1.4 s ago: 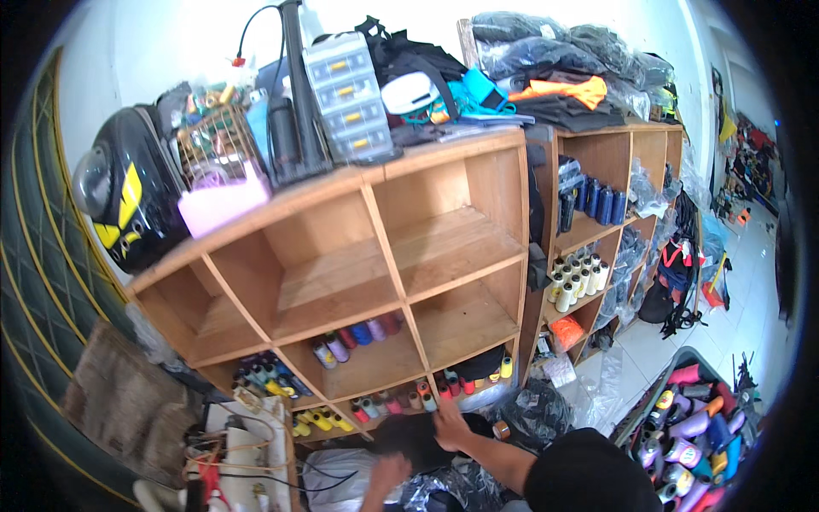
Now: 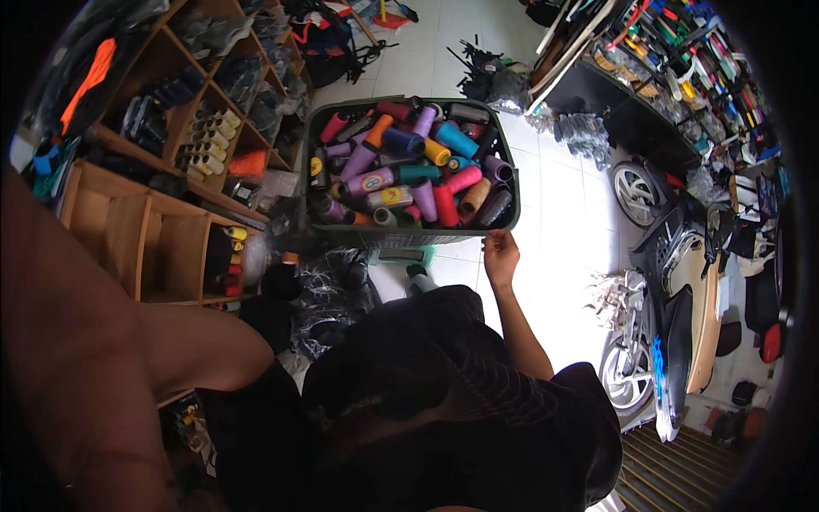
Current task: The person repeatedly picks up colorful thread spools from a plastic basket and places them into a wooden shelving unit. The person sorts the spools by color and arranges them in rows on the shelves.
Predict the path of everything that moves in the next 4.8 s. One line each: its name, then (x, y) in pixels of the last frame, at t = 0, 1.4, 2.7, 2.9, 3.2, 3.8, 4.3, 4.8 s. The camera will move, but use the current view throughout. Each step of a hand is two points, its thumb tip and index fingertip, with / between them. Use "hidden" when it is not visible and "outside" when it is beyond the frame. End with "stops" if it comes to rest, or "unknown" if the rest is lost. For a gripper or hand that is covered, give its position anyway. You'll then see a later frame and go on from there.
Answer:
purple thread spool with round 8 label: (371, 182) (371, 182) (328, 180) (324, 182) (332, 182) (381, 193) stops
gray thread spool with yellow label: (389, 198) (389, 198) (380, 208) (374, 193) (441, 159) (484, 177) (493, 188) (493, 192)
right hand: (488, 236)/(489, 232) (450, 198)/(456, 189) (395, 211)/(389, 197) (388, 205)/(390, 183) (427, 167)/(448, 158) (474, 178)/(485, 181) (484, 189)/(493, 193) (483, 193)/(490, 198)

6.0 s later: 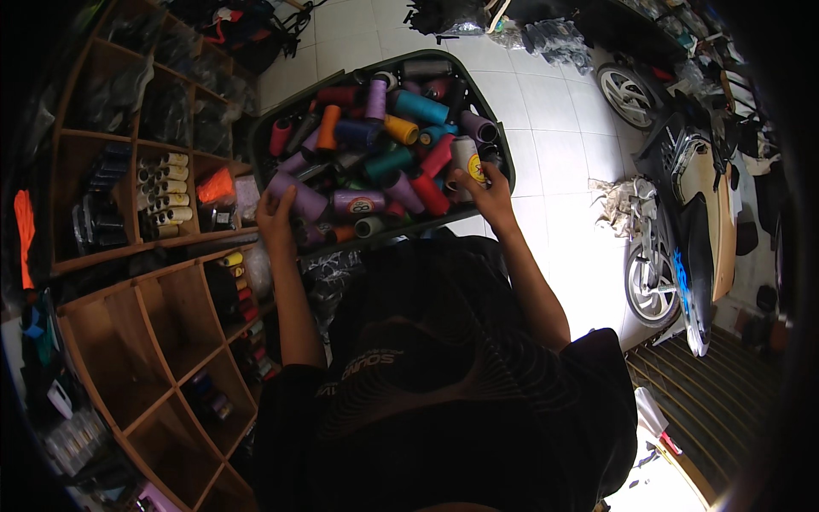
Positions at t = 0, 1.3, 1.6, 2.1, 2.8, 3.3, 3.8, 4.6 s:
left hand: (290, 189)/(282, 179) (299, 186)/(290, 177) (318, 196)/(299, 177) (325, 205)/(306, 178) (303, 198)/(280, 189) (310, 203)/(284, 192) (326, 209)/(298, 189) (289, 193)/(282, 189)
right hand: (457, 173)/(469, 167) (458, 184)/(471, 169) (457, 189)/(471, 167) (455, 191)/(471, 167) (454, 188)/(468, 163) (456, 190)/(471, 162) (458, 195)/(468, 163) (457, 181)/(469, 167)

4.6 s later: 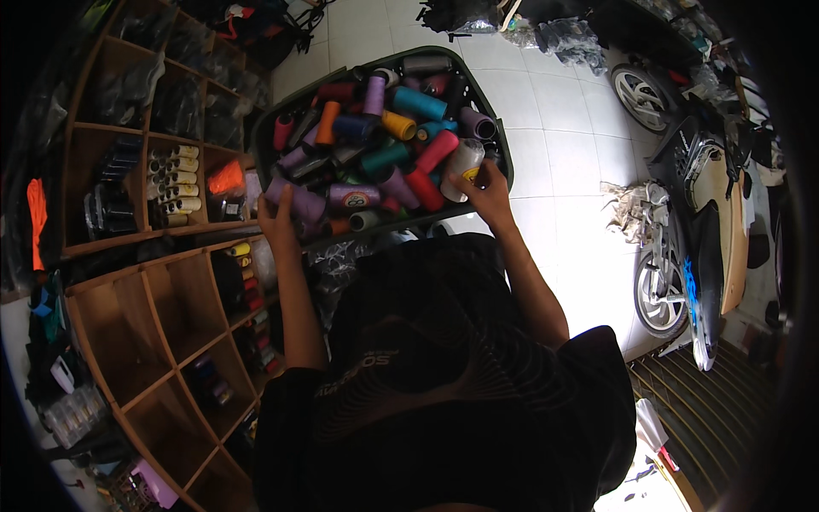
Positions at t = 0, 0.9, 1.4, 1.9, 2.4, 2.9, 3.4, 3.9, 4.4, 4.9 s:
gray thread spool with yellow label: (462, 169) (398, 243) (365, 349) (364, 377) (326, 357) (299, 343) (268, 329) (200, 367) stops
light purple thread spool: (294, 200) (356, 268) (338, 360) (340, 384) (308, 363) (289, 351) (216, 385) (214, 382) stops
left hand: (286, 187)/(280, 183) (349, 260)/(333, 252) (299, 477)/(260, 478) unknown
right hand: (453, 178)/(467, 164) (412, 253)/(376, 246) (377, 352)/(350, 355) (368, 379)/(349, 377) (330, 359)/(318, 358) (303, 340)/(293, 348) (271, 333)/(256, 328) (210, 370)/(195, 360) stops

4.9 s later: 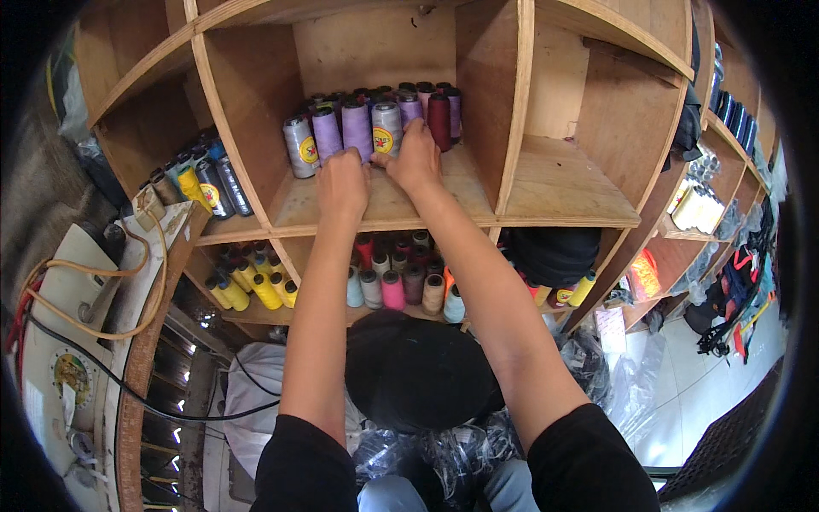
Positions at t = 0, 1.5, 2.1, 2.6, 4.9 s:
left hand: (364, 167)/(352, 161) outside (663, 505)/(663, 503) unknown

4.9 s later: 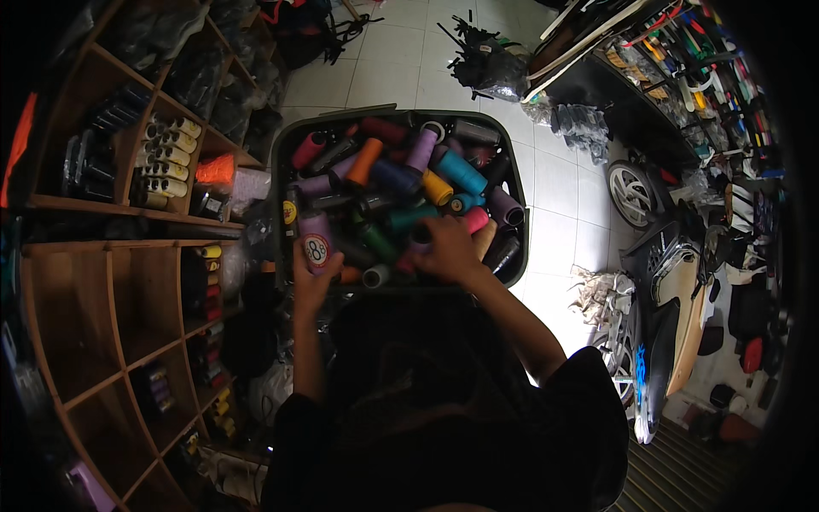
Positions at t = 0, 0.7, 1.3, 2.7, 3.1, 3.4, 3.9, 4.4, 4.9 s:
purple thread spool with round 8 label: (316, 243) (348, 235) (354, 236) (369, 244) (368, 250) (366, 249) (350, 248) (318, 252) (291, 255)
plain mauve thread spool: (416, 248) (471, 215) (471, 223) (461, 228) (452, 228) (454, 227) (452, 230) (457, 231) (477, 223)
left hand: (338, 255)/(318, 236) (359, 241)/(344, 219) (367, 243)/(349, 220) (386, 257)/(369, 227) (384, 259)/(368, 234) (379, 257)/(364, 233) (365, 254)/(349, 230) (331, 254)/(315, 233) (300, 255)/(286, 239)
right hand: (411, 259)/(422, 225) (477, 211)/(472, 211) (478, 211)/(462, 209) (482, 203)/(453, 211) (462, 205)/(473, 208) (464, 210)/(469, 212) (467, 219)/(447, 210) (473, 209)/(472, 208) (497, 203)/(473, 211)

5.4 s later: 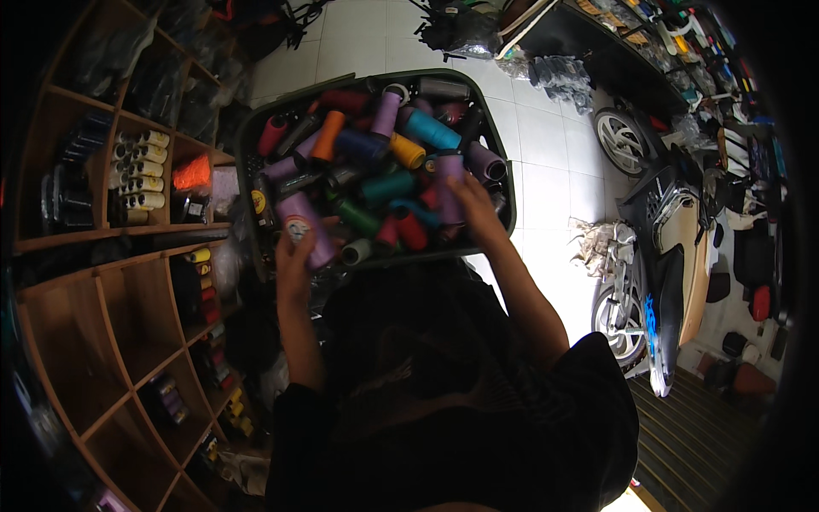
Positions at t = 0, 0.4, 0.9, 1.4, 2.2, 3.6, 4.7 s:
purple thread spool with round 8 label: (305, 229) (334, 225) (335, 230) (324, 233) (316, 235) hidden (302, 229)
plain mauve thread spool: (450, 188) (370, 220) (367, 232) (357, 229) (351, 227) (317, 198) (317, 198)
slim lilac thread spool: hidden hidden hidden hidden hidden (423, 208) (506, 156)
left hand: (311, 230)/(314, 212) (333, 228)/(344, 207) (333, 235)/(344, 217) (318, 236)/(330, 218) (311, 241)/(323, 220) (440, 235)/(419, 199) (329, 229)/(324, 225)
right hand: (449, 180)/(448, 171) (367, 252)/(381, 199) (409, 192)/(413, 177) (452, 109)/(453, 103) (439, 122)/(433, 114) (425, 202)/(429, 186) (503, 163)/(519, 147)

